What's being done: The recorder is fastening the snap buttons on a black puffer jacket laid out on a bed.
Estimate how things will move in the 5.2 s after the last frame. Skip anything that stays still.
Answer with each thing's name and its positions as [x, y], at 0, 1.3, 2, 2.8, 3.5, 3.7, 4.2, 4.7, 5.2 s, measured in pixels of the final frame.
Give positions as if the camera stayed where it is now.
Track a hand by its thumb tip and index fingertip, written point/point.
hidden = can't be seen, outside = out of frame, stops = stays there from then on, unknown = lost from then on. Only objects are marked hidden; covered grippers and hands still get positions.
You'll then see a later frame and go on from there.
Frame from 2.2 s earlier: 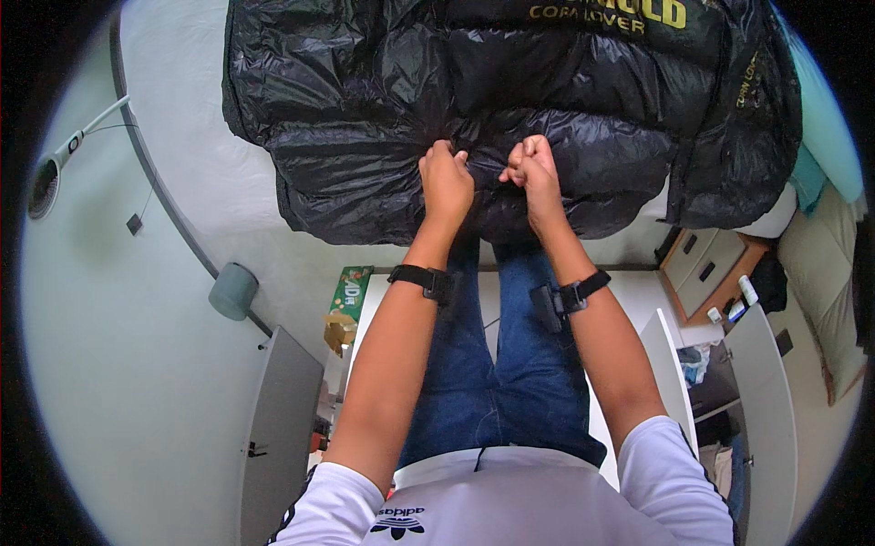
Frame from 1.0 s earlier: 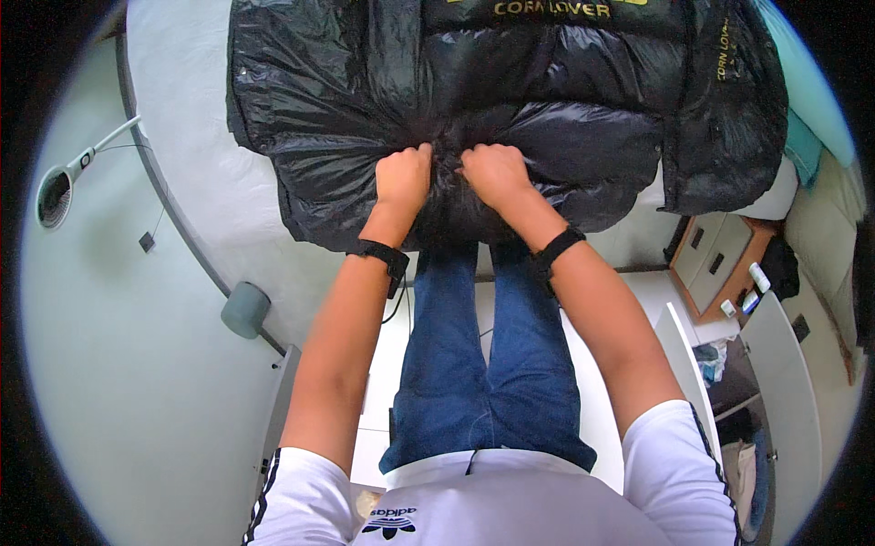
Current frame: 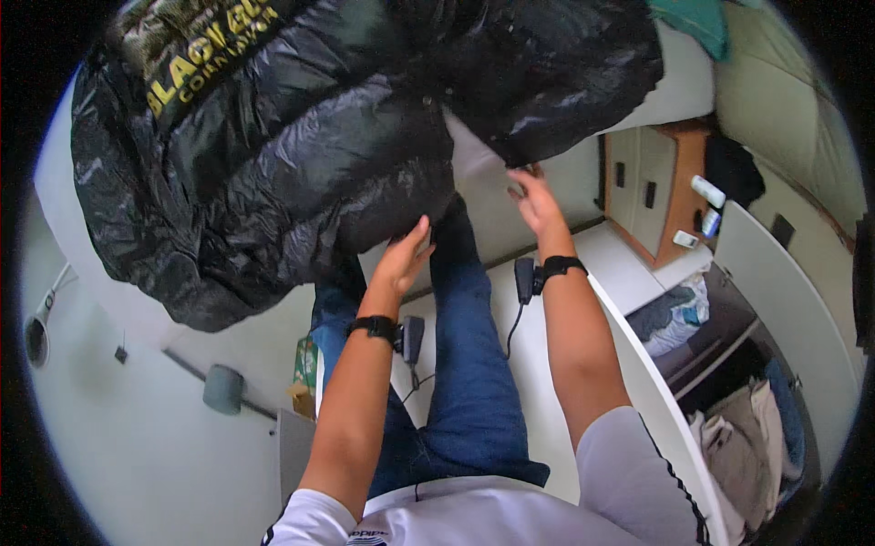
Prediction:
black puffer jacket: [308, 109] [356, 148] [355, 138] [356, 128] [351, 126] stops
left hand: [429, 223]/[426, 223] [476, 202]/[467, 196] [477, 210]/[469, 202] [492, 202]/[488, 206] [434, 195]/[445, 193] [417, 193]/[426, 179] [437, 173]/[445, 152] [430, 158]/[466, 141] [410, 154]/[435, 148]
right hand: [514, 173]/[523, 160] [488, 218]/[485, 217] [488, 205]/[488, 203] [497, 196]/[493, 203] [462, 153]/[475, 140] [476, 142]/[481, 130] [493, 135]/[492, 126] [498, 136]/[498, 127] [501, 137]/[501, 127]

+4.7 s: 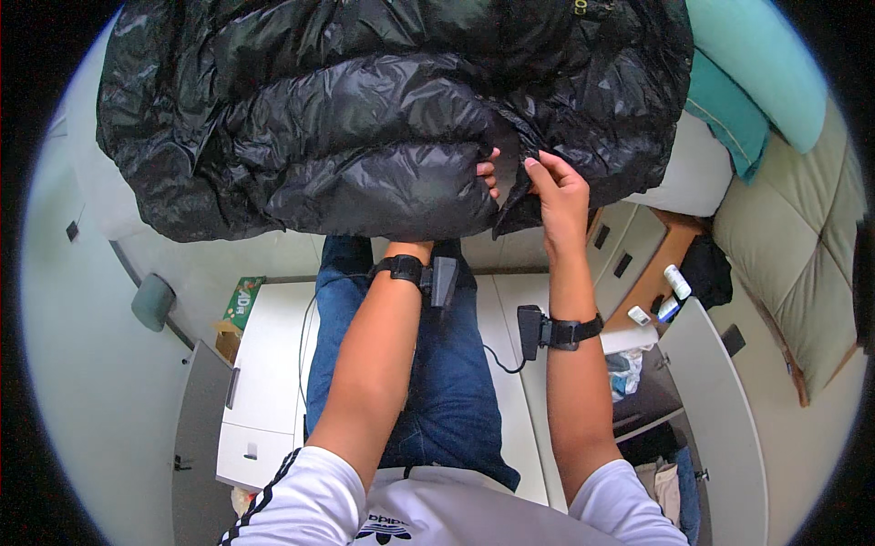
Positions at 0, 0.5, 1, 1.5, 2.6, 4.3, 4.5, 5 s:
black puffer jacket: [391, 90] [397, 93] [403, 94] [408, 97] [409, 90] [400, 81] [380, 69] [397, 62]
left hand: [456, 152]/[496, 151] [442, 140]/[469, 145] [436, 136]/[478, 126] [481, 172]/[489, 150] [471, 174]/[465, 150] [484, 210]/[479, 201] [479, 249]/[477, 248] [448, 95]/[450, 86]
right hand: [529, 160]/[530, 153] [532, 162]/[533, 154] [533, 164]/[536, 157] [516, 164]/[520, 157] [519, 165]/[524, 157] [500, 140]/[531, 140] [505, 119]/[526, 119] [511, 106]/[520, 96]

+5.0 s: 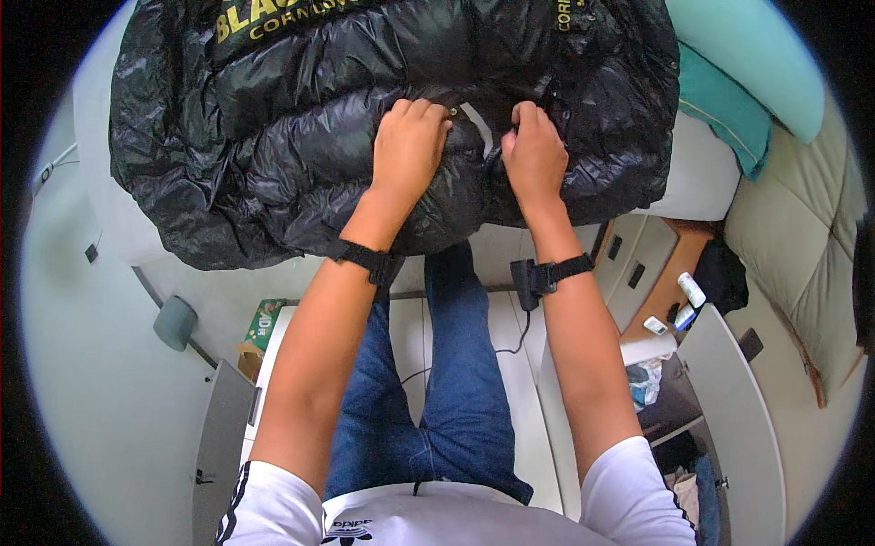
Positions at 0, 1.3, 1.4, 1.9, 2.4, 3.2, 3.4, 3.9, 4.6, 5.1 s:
black puffer jacket: [391, 96] [375, 106] [374, 106] [375, 108] [375, 106] [377, 107] [376, 109] [373, 105] [354, 94] [315, 66]
left hand: [443, 125]/[444, 115] [467, 116]/[456, 112] [467, 119]/[456, 113] [469, 121]/[458, 114] [469, 119]/[462, 118] [477, 116]/[461, 109] [474, 124]/[458, 111] [465, 129]/[467, 122] [456, 117]/[460, 118] [182, 244]/[198, 243]
right hand: [507, 129]/[514, 119] [479, 121]/[492, 116] [481, 120]/[492, 114] [487, 124]/[496, 119] [482, 128]/[490, 119] [488, 127]/[510, 120] [477, 123]/[497, 123] [459, 145]/[497, 142] [460, 135]/[493, 151] [440, 202]/[468, 217]

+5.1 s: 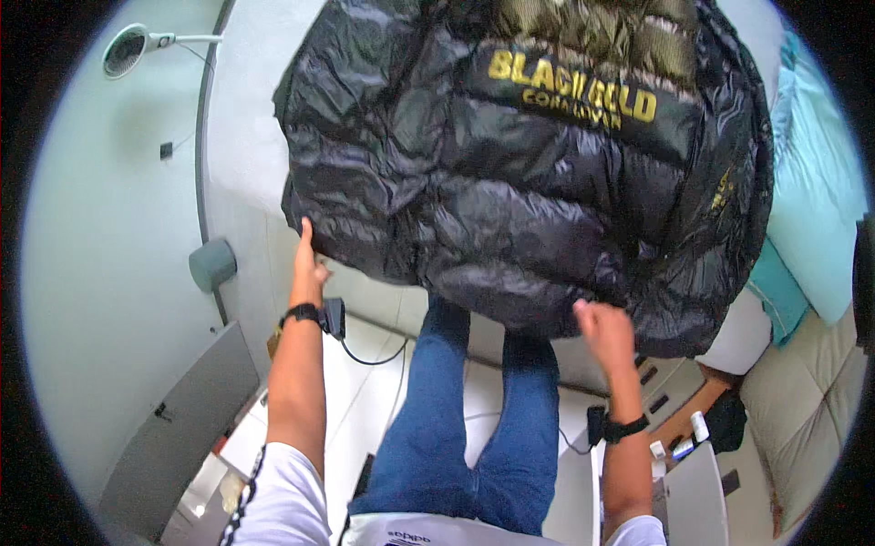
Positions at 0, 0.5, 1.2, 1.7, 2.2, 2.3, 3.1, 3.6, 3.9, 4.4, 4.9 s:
black puffer jacket: [526, 143] [452, 91] [461, 120] [581, 165] [612, 146] [605, 137] [614, 152] [598, 154] [596, 175] [610, 179] [588, 179]
left hand: [306, 215]/[313, 220] [318, 279]/[307, 247] [381, 308]/[383, 306] [396, 307]/[465, 313] [572, 321]/[542, 310] [559, 313]/[543, 307] [542, 323]/[531, 318] [542, 327]/[533, 333] [569, 335]/[549, 361] [570, 324]/[561, 340] [560, 319]/[561, 328]
right hand: [578, 305]/[587, 323] [384, 353]/[388, 275] [428, 305]/[432, 283] [500, 302]/[491, 285] [583, 329]/[579, 328] [602, 334]/[606, 334] [620, 346]/[628, 341] [613, 320]/[625, 301] [643, 334]/[652, 319] [634, 305]/[658, 293] [616, 278]/[644, 266]

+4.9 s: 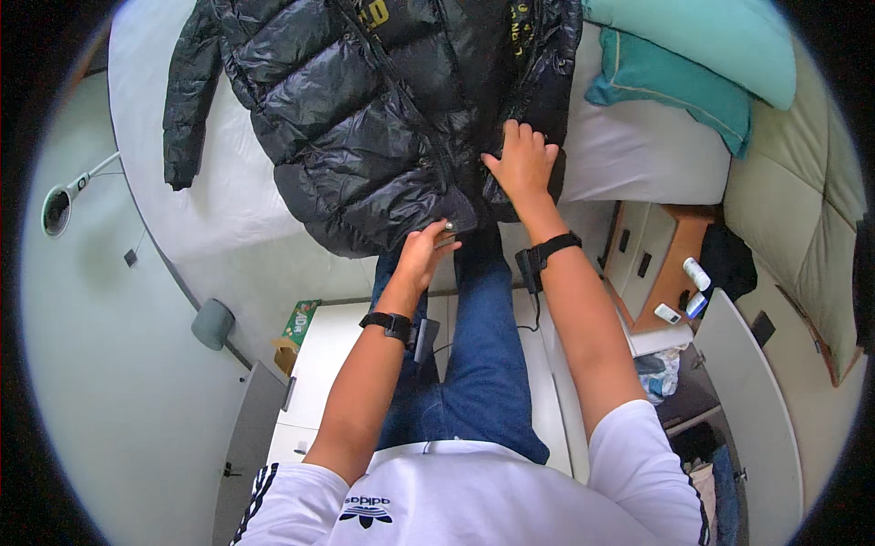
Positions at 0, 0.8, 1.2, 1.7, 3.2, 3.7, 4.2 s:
black puffer jacket: [403, 89] [413, 99] [415, 100] [416, 96] [416, 103] [412, 107] [410, 111]
left hand: [445, 217]/[455, 225] [441, 226]/[430, 234] [427, 170]/[438, 149] [433, 177]/[438, 166] [469, 171]/[471, 160] [436, 175]/[448, 161] [458, 180]/[459, 174]
right hand: [490, 155]/[510, 130] [510, 172]/[527, 145] [510, 162]/[529, 142] [526, 183]/[527, 176] [508, 192]/[505, 183] [482, 195]/[479, 187] [481, 199]/[479, 189]

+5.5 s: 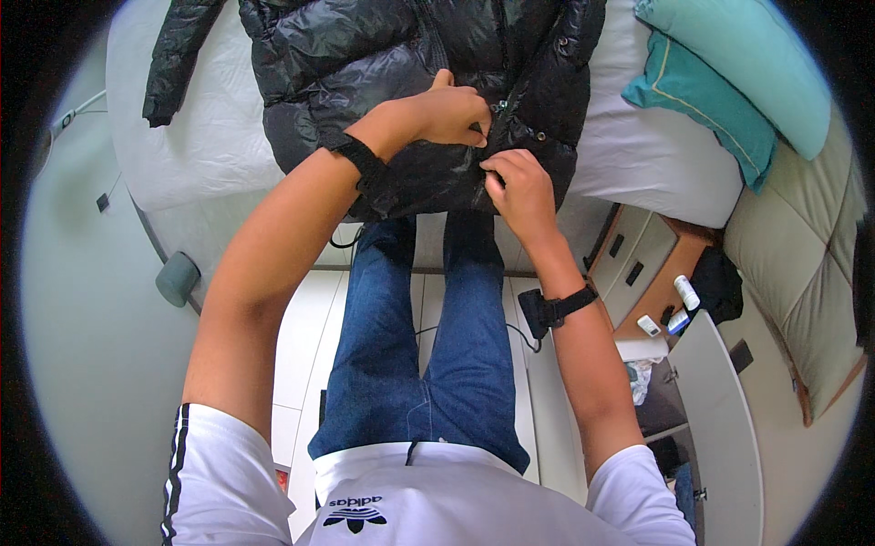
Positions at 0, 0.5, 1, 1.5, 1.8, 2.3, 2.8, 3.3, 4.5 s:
black puffer jacket: [427, 68] [428, 66] [432, 68] [431, 66] [431, 66] [417, 91] [403, 96] stops
left hand: [477, 145]/[476, 139] [475, 152]/[475, 146] [483, 150]/[482, 140] [477, 201]/[468, 214] [458, 171]/[467, 175] [426, 211]/[419, 215] [431, 197]/[432, 196] [433, 203]/[431, 212] [432, 178]/[431, 182]

